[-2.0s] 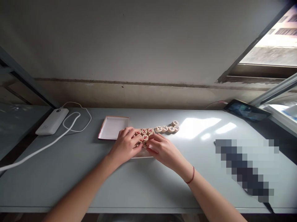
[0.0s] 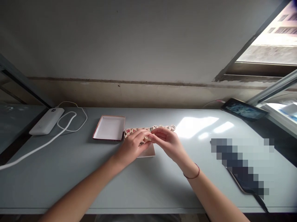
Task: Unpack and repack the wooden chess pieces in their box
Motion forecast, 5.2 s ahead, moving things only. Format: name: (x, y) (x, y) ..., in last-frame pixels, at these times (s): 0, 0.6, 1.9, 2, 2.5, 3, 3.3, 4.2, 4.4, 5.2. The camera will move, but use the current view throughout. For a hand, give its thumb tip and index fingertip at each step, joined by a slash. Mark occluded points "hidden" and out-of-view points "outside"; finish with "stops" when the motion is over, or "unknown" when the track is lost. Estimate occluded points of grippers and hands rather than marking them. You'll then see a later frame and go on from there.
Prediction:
round wooden chess piece: (155, 128) (155, 128) (155, 126) (147, 133) (144, 139) (135, 146) (128, 152) stops
round wooden chess piece: (160, 128) (160, 128) (160, 128) (160, 128) (160, 128) (160, 128) (160, 128) (160, 128) (159, 129) (146, 136)
left hand: (149, 141)/(153, 135) (149, 147)/(148, 148) (134, 147)/(135, 136) (134, 146)/(136, 136) (128, 151)/(132, 151) (128, 158)/(131, 153) (121, 150)/(126, 147) (125, 145)/(130, 143) (129, 139)/(133, 138) (135, 148)/(139, 145)
right hand: (151, 135)/(151, 135) (157, 134)/(155, 132) (154, 131)/(151, 128) (147, 137)/(145, 133) (141, 143)/(141, 139) (138, 150)/(139, 147) (132, 154)/(133, 154) (148, 141)/(142, 138) (162, 132)/(157, 126) (145, 140)/(146, 137)

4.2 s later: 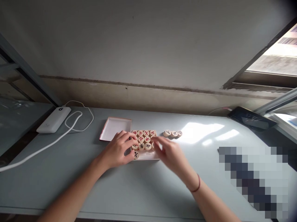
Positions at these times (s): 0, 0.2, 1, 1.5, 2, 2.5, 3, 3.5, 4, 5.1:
round wooden chess piece: (167, 133) (166, 133) (156, 141) (149, 153) (142, 153) (142, 154) (142, 155) (142, 155) hidden hidden
round wooden chess piece: (174, 134) (174, 134) (174, 134) (174, 134) (174, 134) (173, 134) (168, 134) (164, 141) (157, 150) (149, 155)
left hand: (132, 149)/(138, 147) (136, 142)/(140, 142) (143, 152)/(147, 149) (142, 162)/(142, 158) (139, 154)/(142, 148) (147, 162)/(148, 154) (149, 154)/(152, 145) (146, 153)/(149, 153) (151, 161)/(153, 153) (144, 151)/(147, 152)
right hand: (156, 145)/(150, 142) (169, 137)/(164, 131) (154, 145)/(154, 141) (154, 152)/(153, 149) (144, 157)/(144, 158) (174, 137)/(168, 129) (168, 135)/(165, 133) (161, 140)/(159, 137) (161, 153)/(157, 149) (153, 156)/(152, 159)

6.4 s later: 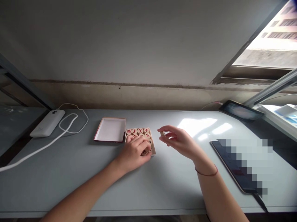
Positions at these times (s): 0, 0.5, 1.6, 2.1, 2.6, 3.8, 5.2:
chess box lid: (110, 129) (110, 129) (110, 129) (110, 129) (110, 129) (139, 136) (140, 131)
round wooden chess piece: (163, 134) (160, 142) (150, 150) (149, 146) stops
left hand: (149, 151)/(148, 152) (148, 151)/(151, 151) (141, 142)/(144, 145) (140, 152)/(144, 140) (123, 130)/(123, 135) (125, 137)/(126, 136) (124, 121)/(124, 123)
right hand: (161, 137)/(159, 134) (162, 146)/(155, 142) (152, 152)/(152, 152) (153, 150)/(154, 150) (154, 142)/(154, 138) (152, 136)/(148, 133) (155, 120)/(156, 125)

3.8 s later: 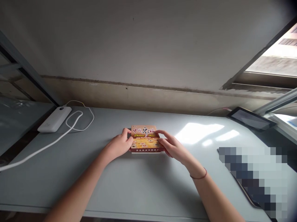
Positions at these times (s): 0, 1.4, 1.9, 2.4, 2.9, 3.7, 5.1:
chess box lid: (145, 138) (145, 132) (145, 132) (145, 132) (145, 132) (145, 132) (118, 132)
left hand: (131, 138)/(131, 137) (130, 121)/(129, 123) (129, 123)/(129, 125) (129, 123)/(129, 125) (129, 123)/(129, 125) (129, 122)/(129, 125) (123, 121)/(122, 123)
right hand: (159, 139)/(154, 135) (161, 123)/(161, 127) (160, 125)/(162, 130) (160, 125)/(162, 130) (160, 125)/(162, 130) (160, 125)/(161, 130) (159, 125)/(154, 122)

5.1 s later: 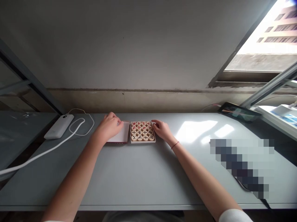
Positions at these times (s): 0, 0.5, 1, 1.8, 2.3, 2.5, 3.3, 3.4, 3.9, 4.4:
round wooden chess piece: (134, 124) hidden hidden (132, 127) (133, 126) (140, 124) (156, 122) stops
left hand: (121, 123)/(121, 125) (129, 123)/(130, 122) (130, 125)/(129, 127) (132, 127)/(130, 129) (136, 125)/(135, 126) (143, 125)/(141, 124) (130, 126)/(129, 131) (130, 127)/(129, 130) (133, 123)/(134, 125) (131, 121)/(133, 121)
right hand: (155, 125)/(151, 122) (153, 126)/(148, 124) (151, 126)/(147, 125) (151, 126)/(147, 126) (148, 125)/(146, 119) (143, 129)/(140, 123) (155, 122)/(155, 122) (156, 123)/(155, 122) (148, 125)/(147, 120) (157, 121)/(156, 118)

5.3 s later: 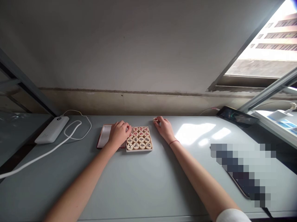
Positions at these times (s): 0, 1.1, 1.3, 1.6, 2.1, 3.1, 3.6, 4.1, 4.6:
round wooden chess piece: (129, 129) (159, 119) (162, 123) stops
round wooden chess piece: hidden (138, 123) (136, 122) (141, 129) (165, 125) hidden hidden hidden hidden
round wooden chess piece: hidden hidden hidden hidden hidden (147, 129) (148, 128) (152, 122) (165, 123)
round wooden chess piece: hidden hidden hidden hidden hidden hidden (142, 128) (144, 122) (144, 125)
left hand: (129, 126)/(129, 129) (137, 124)/(136, 123) (136, 124)/(135, 120) (141, 130)/(142, 125) (139, 130)/(141, 125) (141, 128)/(139, 134) (141, 128)/(139, 128) (146, 122)/(144, 123) (146, 125)/(145, 123)
right hand: (156, 122)/(155, 120) (158, 123)/(156, 121) (163, 123)/(162, 123) (144, 130)/(144, 127) (164, 124)/(163, 122) (148, 127)/(148, 129) (149, 128)/(148, 129) (156, 122)/(155, 122) (165, 123)/(165, 121)

